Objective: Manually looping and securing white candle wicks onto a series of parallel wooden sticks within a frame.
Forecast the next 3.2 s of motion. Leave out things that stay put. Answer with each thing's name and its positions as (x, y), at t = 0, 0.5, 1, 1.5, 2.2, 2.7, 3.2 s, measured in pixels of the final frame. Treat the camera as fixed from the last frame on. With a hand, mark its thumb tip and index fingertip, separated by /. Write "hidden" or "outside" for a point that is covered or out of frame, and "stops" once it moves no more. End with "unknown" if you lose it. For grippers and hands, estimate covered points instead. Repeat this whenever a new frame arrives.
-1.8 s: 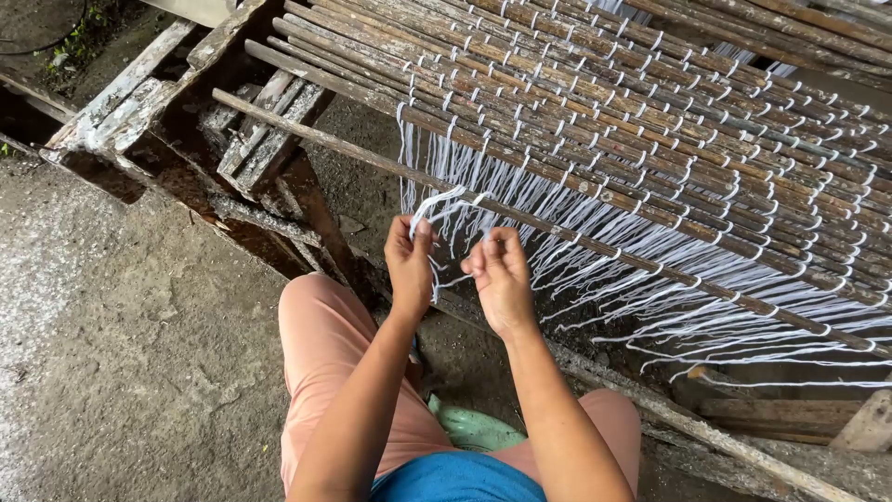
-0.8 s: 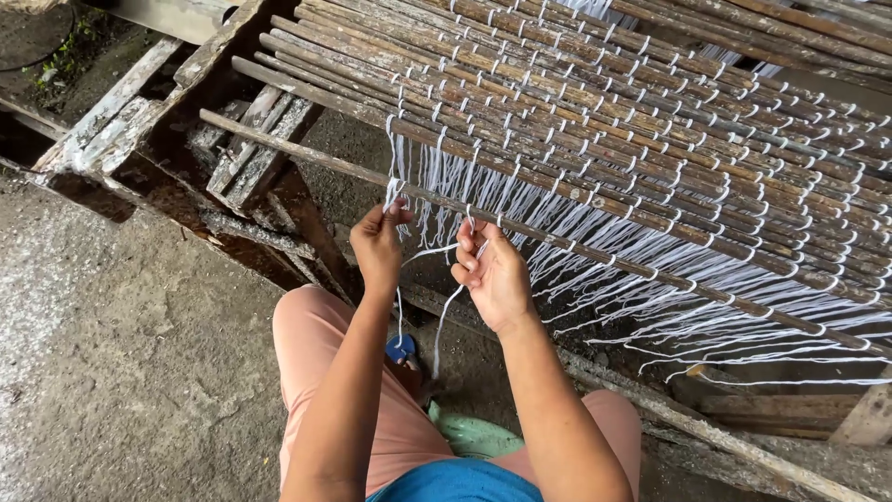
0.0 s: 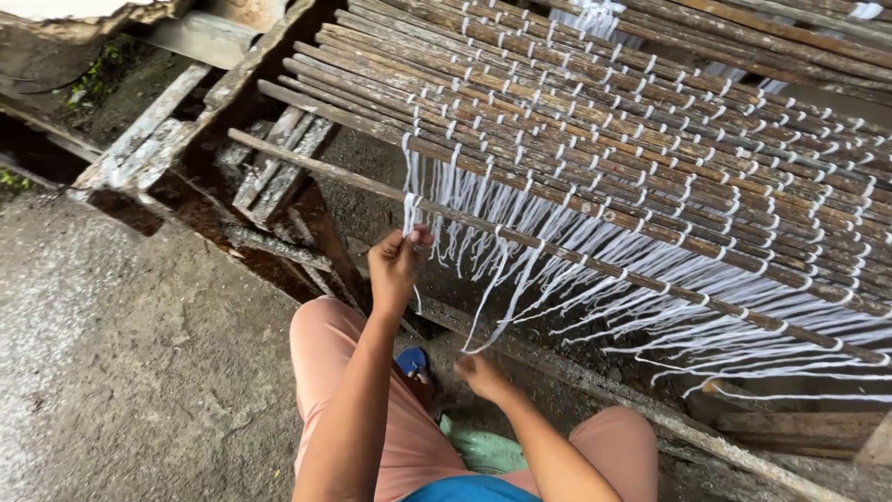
small bunch of white wicks: (410, 223) (403, 228) (400, 225) (405, 224) (407, 224) (401, 233) (344, 203)
single white wick: hidden hidden (422, 235) (450, 250) (470, 270) hidden hidden
left hand: (418, 232)/(430, 231) (397, 241)/(408, 234) (394, 238)/(408, 234) (407, 225)/(420, 227) (393, 235)/(404, 237) (392, 243)/(394, 245) (340, 203)/(344, 206)
right hand: (452, 365)/(462, 367) (400, 229)/(403, 223) (428, 227)/(420, 225) (455, 256)/(435, 258) (422, 326)/(414, 336) (400, 234)/(397, 238) (421, 233)/(410, 238)

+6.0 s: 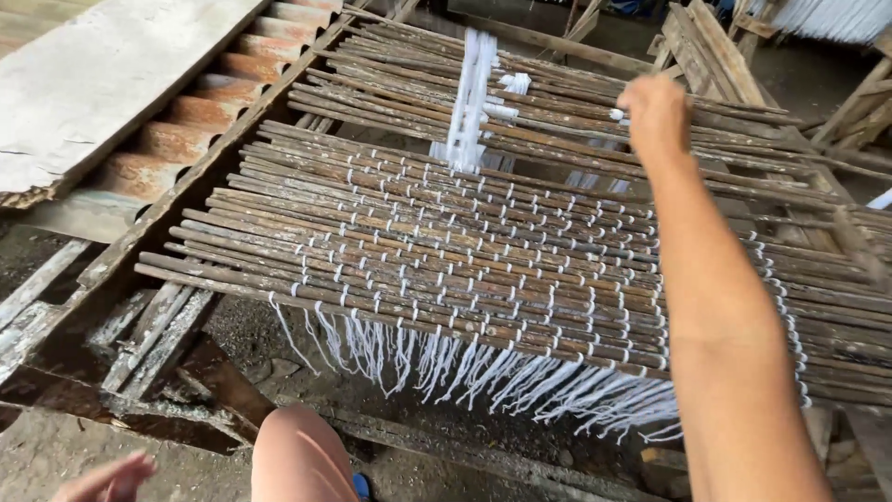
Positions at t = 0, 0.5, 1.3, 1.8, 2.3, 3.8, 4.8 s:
thin wooden stick: hidden hidden (497, 358) (510, 357) (527, 356) (515, 358) (515, 358)
thick bundle of white wicks: hidden hidden (393, 469) (404, 430) (436, 430) (426, 392) (430, 390)
left hand: outside/(144, 462) (262, 128)/(275, 72) (384, 335)/(402, 333) (399, 339)/(410, 379) (447, 365)/(443, 378) (433, 371)/(436, 379) (444, 381)/(435, 377)

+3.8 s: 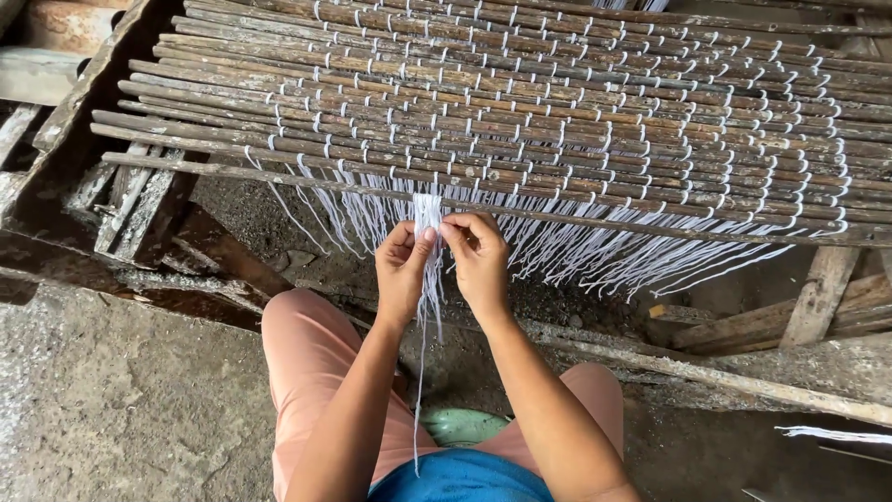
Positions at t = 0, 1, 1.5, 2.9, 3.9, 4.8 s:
thick bundle of white wicks: (428, 248) (433, 247) (427, 240) (420, 243) (386, 227) (385, 226)
single white wick: hidden hidden (475, 216) (469, 240) (736, 289) (832, 295)
left hand: (433, 225)/(438, 234) (445, 234)/(436, 232) (426, 219)/(434, 227) (442, 220)/(443, 231) (397, 207)/(405, 216) (396, 211)/(399, 230)
right hand: (443, 224)/(444, 223) (441, 233)/(444, 232) (489, 224)/(486, 224) (440, 238)/(443, 217) (696, 242)/(679, 254) (830, 254)/(787, 265)

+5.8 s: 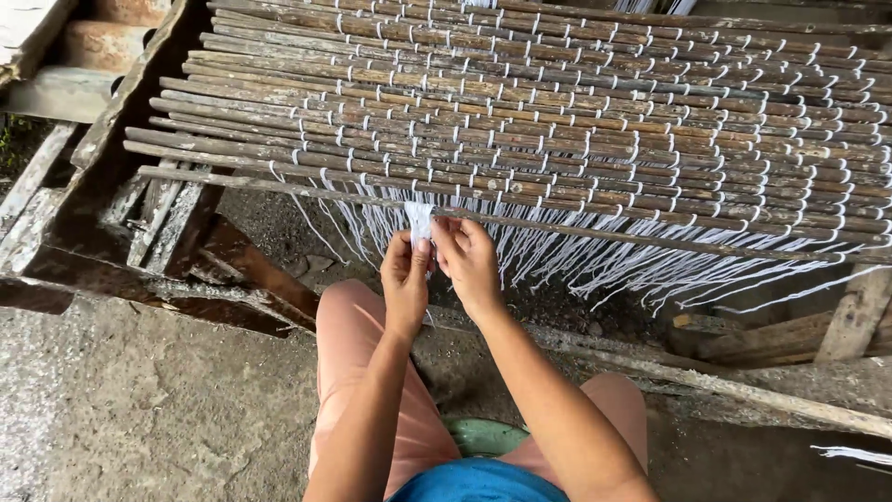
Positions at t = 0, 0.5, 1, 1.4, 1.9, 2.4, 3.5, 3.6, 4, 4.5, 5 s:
thick bundle of white wicks: (420, 234) (416, 234) (413, 236) (416, 235) (411, 239) (412, 238) (410, 243) (411, 244) (412, 252) (421, 243) (420, 238)
single white wick: hidden (455, 236) (464, 237) (467, 240) (467, 242) (466, 256) (708, 300) (700, 299) (653, 306) hidden hidden
left hand: (423, 239)/(432, 244) (415, 235)/(430, 238) (413, 237)/(421, 239) (412, 235)/(422, 240) (405, 235)/(409, 236) (413, 234)/(415, 236) (416, 235)/(408, 234) (419, 237)/(411, 235) (420, 237)/(415, 240) (419, 243)/(428, 248) (417, 243)/(421, 241)
right hand: (430, 227)/(432, 223) (474, 220)/(473, 222) (428, 232)/(430, 225) (431, 230)/(431, 225) (436, 233)/(437, 227) (470, 232)/(456, 227) (759, 260)/(721, 276) (755, 262)/(699, 276) (568, 329)/(567, 344) (431, 242)/(433, 224) (429, 241)/(432, 234)

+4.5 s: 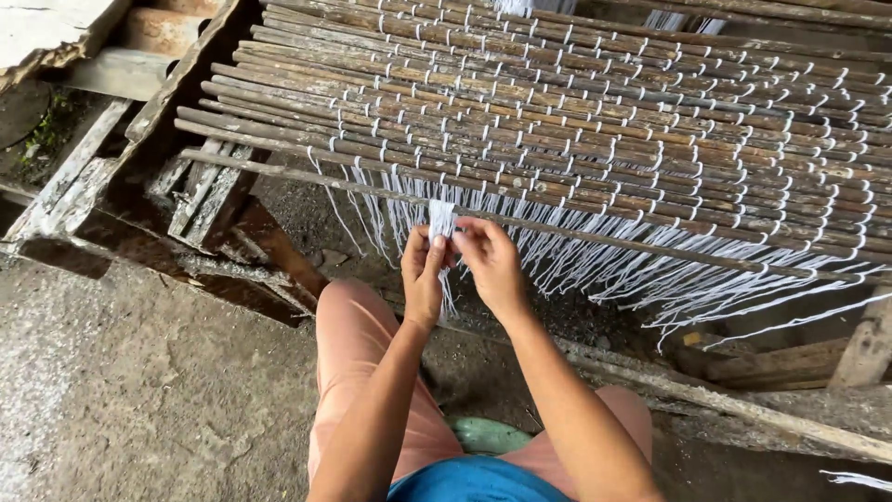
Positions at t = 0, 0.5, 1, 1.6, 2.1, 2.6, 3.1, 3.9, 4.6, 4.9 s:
thick bundle of white wicks: (442, 237) (441, 233) (440, 234) (439, 232) (440, 237) (437, 238) (438, 227) (418, 233) stops
single white wick: hidden hidden hidden hidden (462, 238) (470, 237) (485, 268) (543, 293) (625, 306) (606, 304)
right hand: (451, 237)/(454, 221) (450, 236)/(453, 229) (451, 228)/(451, 226) (449, 236)/(451, 231) (480, 228)/(481, 225) (470, 237)/(466, 233) (469, 306)/(460, 320) (563, 245)/(543, 254) (693, 260)/(633, 276) (572, 316)/(563, 326)

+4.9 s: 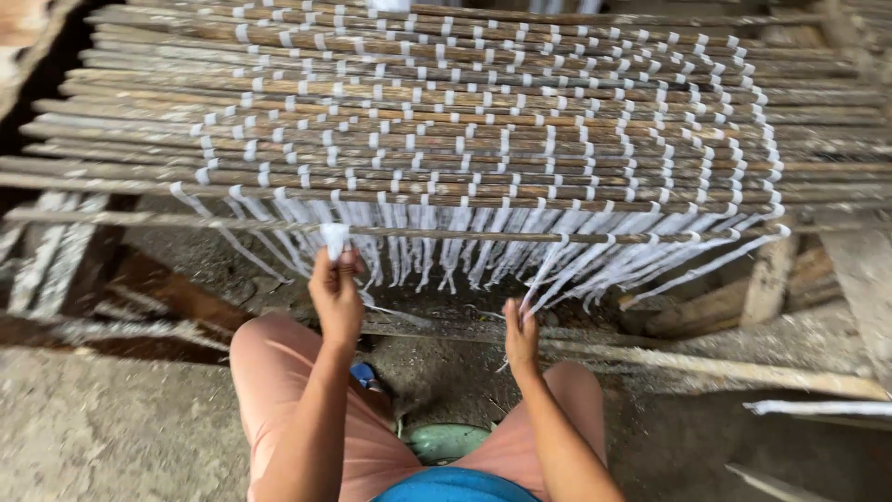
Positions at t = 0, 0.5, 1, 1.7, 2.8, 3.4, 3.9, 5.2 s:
single white wick: hidden hidden (366, 240) (422, 281) (460, 283) hidden hidden hidden
single white wick: hidden hidden hidden hidden hidden (366, 247) (383, 246) (422, 270)
left hand: (346, 252)/(356, 258) (340, 256)/(349, 247) (342, 255)/(349, 250) (334, 245)/(348, 243) (331, 254)/(340, 248) (321, 250)/(332, 251) (318, 253)/(334, 251) (319, 247)/(337, 259)
right hand: (510, 300)/(504, 311) (383, 276)/(381, 270) (343, 247)/(346, 238) (431, 235)/(415, 247) (416, 404)/(438, 416) (369, 243)/(366, 238) (364, 242)/(362, 236) (395, 305)/(389, 320)

